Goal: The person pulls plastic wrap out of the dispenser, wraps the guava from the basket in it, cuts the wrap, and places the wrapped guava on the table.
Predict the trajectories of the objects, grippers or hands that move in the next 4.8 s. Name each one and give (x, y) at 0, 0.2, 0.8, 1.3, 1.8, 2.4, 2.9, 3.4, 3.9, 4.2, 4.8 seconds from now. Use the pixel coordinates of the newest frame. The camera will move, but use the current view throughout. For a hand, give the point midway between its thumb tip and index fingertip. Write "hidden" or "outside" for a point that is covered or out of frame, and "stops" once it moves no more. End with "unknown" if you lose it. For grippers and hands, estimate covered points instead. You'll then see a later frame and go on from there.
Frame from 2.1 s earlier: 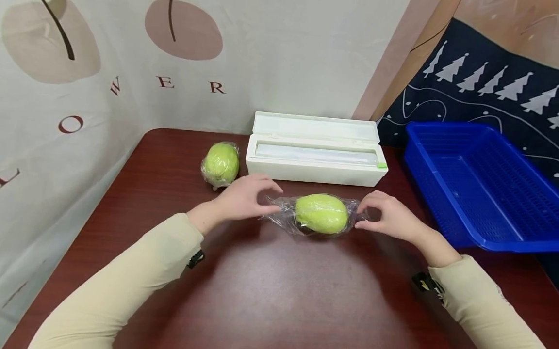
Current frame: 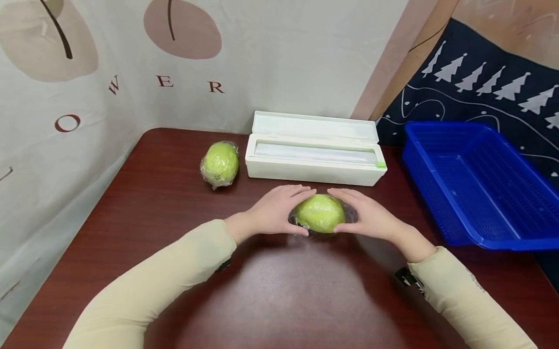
green guava: (320, 213) (320, 214) (320, 213) (321, 208) (320, 206) (319, 202) stops
clear plastic wrap sheet: (320, 213) (320, 214) (318, 214) (319, 209) (319, 206) (319, 202) (319, 200) (319, 202) (309, 200) (300, 200) (301, 199)
left hand: (304, 212) (308, 211) (309, 208) (308, 202) (309, 195) (302, 198) (299, 200) (302, 200) (279, 202) (265, 183) (262, 189)
right hand: (324, 210) (321, 212) (320, 208) (321, 204) (320, 196) (319, 203) (331, 201) (319, 202) stops

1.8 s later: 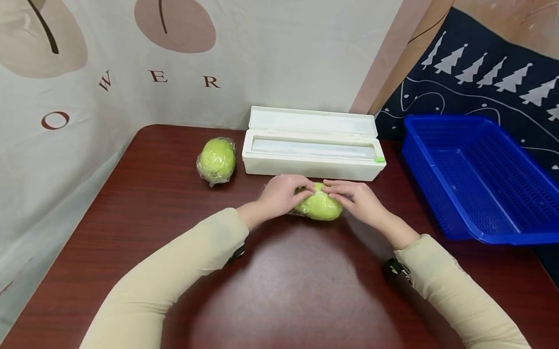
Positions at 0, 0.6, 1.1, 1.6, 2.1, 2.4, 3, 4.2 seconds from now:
clear plastic wrap sheet: (317, 203) (318, 198) (318, 196) (317, 198) (307, 197) (298, 197) (300, 196) (312, 197)
left hand: (307, 192) (300, 195) (298, 197) (300, 197) (277, 200) (262, 180) (260, 186) (294, 184)
right hand: (318, 193) (317, 199) (330, 197) (317, 199) (316, 201) stops

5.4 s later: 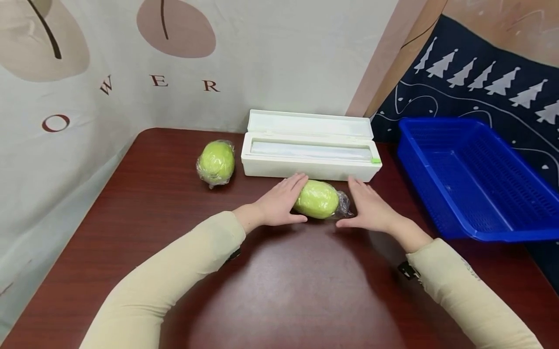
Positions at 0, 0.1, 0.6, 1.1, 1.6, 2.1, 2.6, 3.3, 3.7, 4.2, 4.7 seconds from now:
clear plastic wrap sheet: (322, 201) (322, 200) (323, 199) (323, 199) (322, 197) (317, 198) (316, 196) (316, 195) stops
left hand: (300, 198) (300, 197) (299, 194) (303, 196) (301, 193) (304, 194) (309, 183) (306, 179) stops
right hand: (335, 201) (341, 204) (342, 202) (332, 187) (340, 193) (314, 194) (312, 186) (311, 179) (311, 178) (309, 176) (306, 188)

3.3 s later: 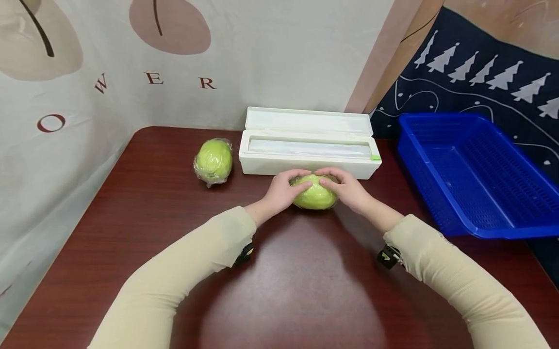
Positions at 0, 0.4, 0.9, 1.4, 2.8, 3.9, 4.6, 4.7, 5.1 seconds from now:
left hand: (304, 177) (305, 177) (303, 173) (304, 176) (306, 176) (297, 167) (304, 184) stops
right hand: (309, 177) (310, 176) (308, 174) (305, 187) (311, 172) (304, 180) (305, 193) stops

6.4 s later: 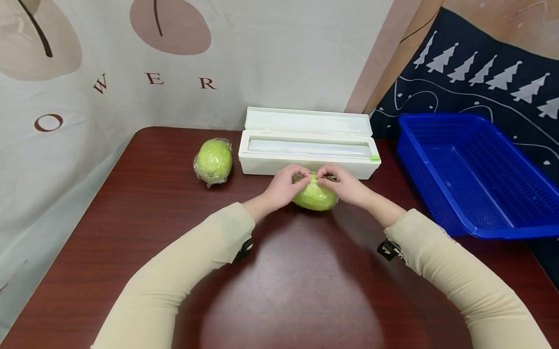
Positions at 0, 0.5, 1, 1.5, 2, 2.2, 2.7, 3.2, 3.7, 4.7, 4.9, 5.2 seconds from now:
left hand: (303, 179) (302, 176) (299, 168) (293, 164) (294, 165) (295, 166) (294, 170) (291, 189) (289, 191) (285, 191) (285, 187) (284, 186)
right hand: (310, 182) (308, 178) (308, 173) (306, 176) (308, 176) (309, 176) (308, 176) (312, 180) (313, 194) (316, 199) stops

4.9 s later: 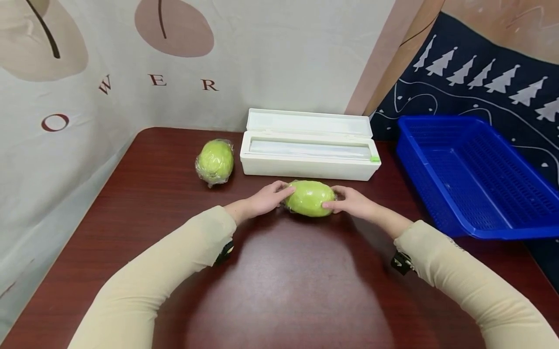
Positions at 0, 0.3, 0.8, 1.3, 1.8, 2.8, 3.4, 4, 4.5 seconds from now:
green guava: (310, 198) (311, 198) (311, 200) (310, 197) (292, 188) (225, 203) (204, 200) stops
clear plastic wrap sheet: (310, 198) (311, 198) (311, 200) (310, 197) (292, 188) (225, 203) (204, 200) stops
left hand: (286, 188) (284, 187) (288, 192) (296, 191) (276, 181) (207, 195) (183, 193) (179, 187) unknown
right hand: (317, 198) (318, 200) (315, 194) (313, 193) (295, 185) (229, 200) (207, 201) (206, 199) unknown

